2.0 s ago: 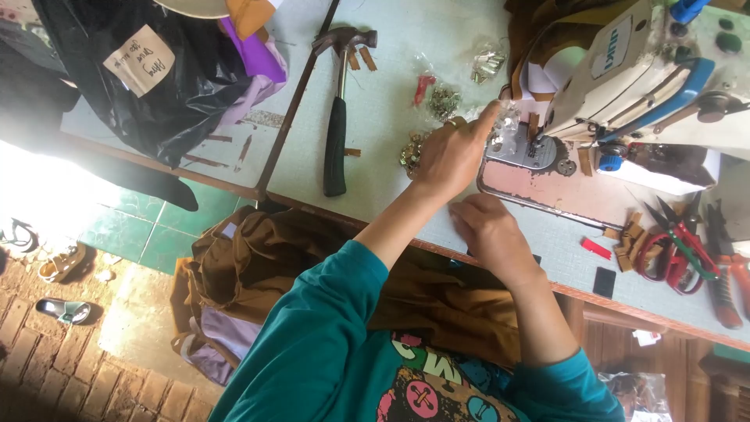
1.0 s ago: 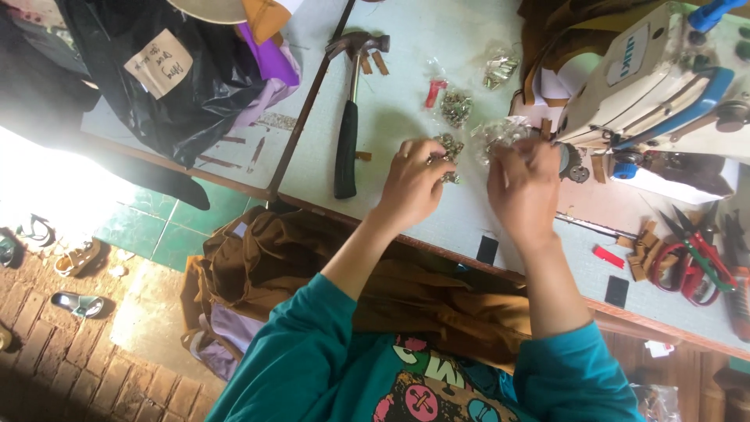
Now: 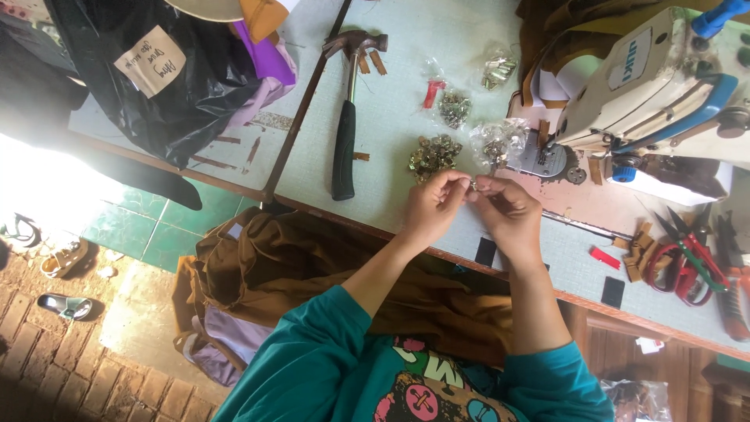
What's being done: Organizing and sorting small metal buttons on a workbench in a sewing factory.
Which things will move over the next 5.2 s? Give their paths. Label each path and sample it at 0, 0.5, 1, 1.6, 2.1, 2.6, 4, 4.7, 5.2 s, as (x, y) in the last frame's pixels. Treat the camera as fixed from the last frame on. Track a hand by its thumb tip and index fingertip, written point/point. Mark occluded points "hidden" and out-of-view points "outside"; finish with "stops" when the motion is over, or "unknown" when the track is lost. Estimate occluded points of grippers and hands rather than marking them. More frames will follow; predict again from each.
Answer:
left hand: (465, 185)/(472, 180) (458, 183)/(463, 177) (465, 166)/(472, 164) (424, 149)/(439, 141) (418, 161)/(437, 143) (434, 161)/(442, 160) (477, 146)/(475, 143) (488, 150)/(492, 148) (431, 151)/(435, 146)
right hand: (466, 193)/(470, 185) (473, 191)/(468, 184) (503, 181)/(500, 182) (504, 143)/(502, 147) (437, 184)/(448, 172) (455, 178)/(456, 175) (496, 145)/(494, 150) (518, 150)/(513, 142) (509, 160)/(504, 142)

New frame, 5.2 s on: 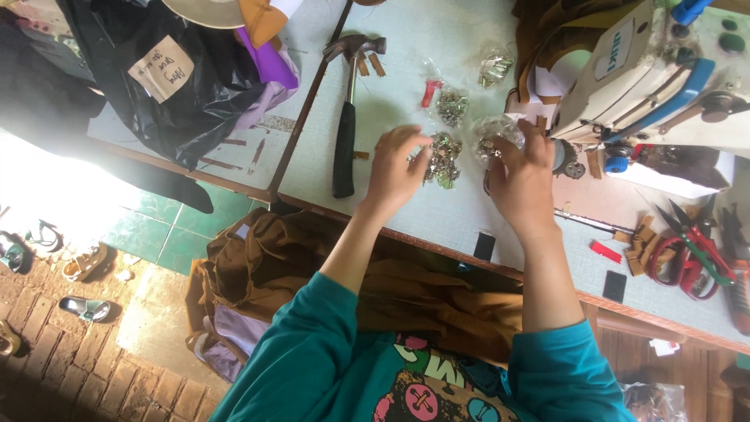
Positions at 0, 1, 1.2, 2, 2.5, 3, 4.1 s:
left hand: (427, 150)/(431, 144) (457, 181)/(460, 166) (450, 177)/(452, 167) (431, 185)/(443, 174) (422, 211)/(431, 204) (453, 195)/(459, 191) (489, 186)/(496, 184)
right hand: (504, 157)/(499, 139) (468, 174)/(462, 176) (472, 179)/(464, 173) (438, 221)/(451, 204) (453, 191)/(450, 188) (486, 195)/(484, 196) (530, 193)/(534, 190)

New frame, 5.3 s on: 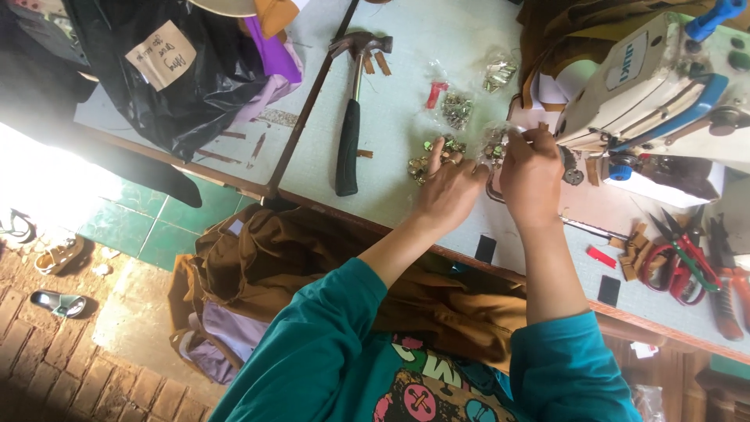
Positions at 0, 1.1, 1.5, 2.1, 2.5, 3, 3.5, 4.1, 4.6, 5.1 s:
left hand: (472, 178)/(480, 176) (420, 177)/(420, 157) (421, 189)/(428, 175) (458, 192)/(462, 183) (458, 189)/(460, 187) (510, 167)/(510, 161) (429, 145)/(441, 138) (419, 190)/(439, 175) (426, 180)/(437, 174) (431, 154)/(432, 143)
right hand: (518, 144)/(511, 135) (462, 190)/(462, 189) (477, 189)/(475, 191) (469, 201)/(471, 203) (502, 167)/(507, 170) (516, 169)/(515, 161) (518, 176)/(518, 167) (450, 189)/(450, 182) (456, 186)/(456, 187) (478, 182)/(477, 182)

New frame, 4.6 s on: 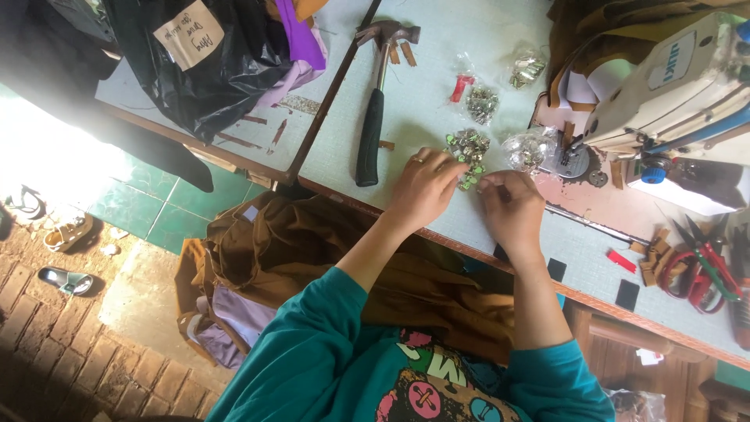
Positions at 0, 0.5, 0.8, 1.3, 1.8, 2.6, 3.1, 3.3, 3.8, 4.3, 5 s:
clear plastic bag of silver buttons: (529, 150) (529, 150) (529, 150) (529, 150) (529, 150) (541, 137) stops
few small metal buttons: hidden hidden (482, 167) (493, 190) (504, 206) (543, 164) hidden hidden hidden hidden hidden
left hand: (453, 175)/(466, 170) (462, 148)/(462, 138) (476, 161)/(477, 152) (499, 171)/(502, 162) (507, 193)/(517, 185) (519, 157)/(527, 147) (514, 156)/(529, 143) (479, 157)/(499, 146) (472, 197)/(477, 190) (514, 199)/(515, 196) (448, 185)/(465, 172)
right hand: (483, 182)/(483, 184) (507, 179)/(505, 180) (514, 179)/(499, 171) (514, 185)/(498, 175) (524, 199)/(514, 187) (578, 160)/(552, 151) (593, 144)/(563, 135) (573, 164)/(565, 146) (497, 187)/(492, 184) (521, 194)/(521, 188) (584, 151)/(553, 153)

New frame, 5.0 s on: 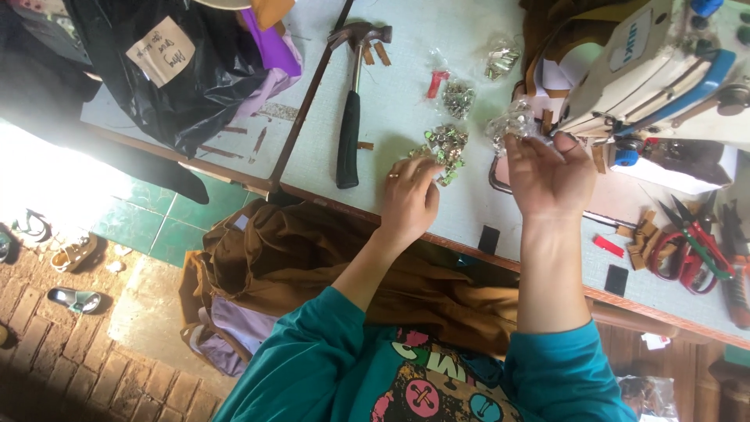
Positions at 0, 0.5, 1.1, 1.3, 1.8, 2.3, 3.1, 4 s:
clear plastic bag of silver buttons: (512, 127) (512, 127) (512, 127) (512, 127) (512, 127) (512, 127) (512, 127) (526, 139)
few small metal buttons: hidden hidden hidden hidden (452, 189) (436, 179) (445, 186) hidden
left hand: (428, 182)/(443, 168) (420, 185)/(436, 174) (442, 186)/(447, 179) (441, 182)/(447, 176) (442, 160)/(462, 158) (418, 150)/(445, 142) (439, 160)/(460, 155) (511, 99)/(511, 120)
right hand: (558, 139)/(533, 142) (468, 176)/(465, 170) (466, 183)/(466, 180) (471, 179)/(471, 178) (475, 171)/(475, 173) (499, 171)/(492, 163) (486, 164)/(484, 160) (531, 161)/(525, 150)

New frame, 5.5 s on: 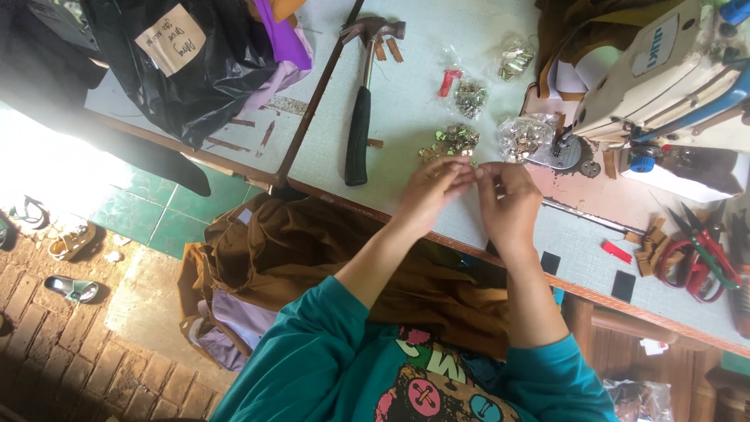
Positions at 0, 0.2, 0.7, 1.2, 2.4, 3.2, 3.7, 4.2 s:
few small metal buttons: hidden (458, 181) (437, 180) (432, 182) (438, 159) (468, 175) (527, 184) (545, 155)
left hand: (458, 167)/(469, 161) (444, 162)/(466, 162) (420, 160)/(451, 162) (430, 165)/(444, 157) (441, 164)/(446, 140) (469, 152)/(479, 141) (512, 134)/(524, 128) (503, 142)/(513, 119)
right hand: (483, 170)/(485, 173) (470, 171)/(467, 170) (475, 170)/(480, 172) (483, 153)/(478, 143) (470, 170)/(470, 171) (512, 172)/(509, 158) (552, 166)/(534, 158) (581, 136)/(553, 133)

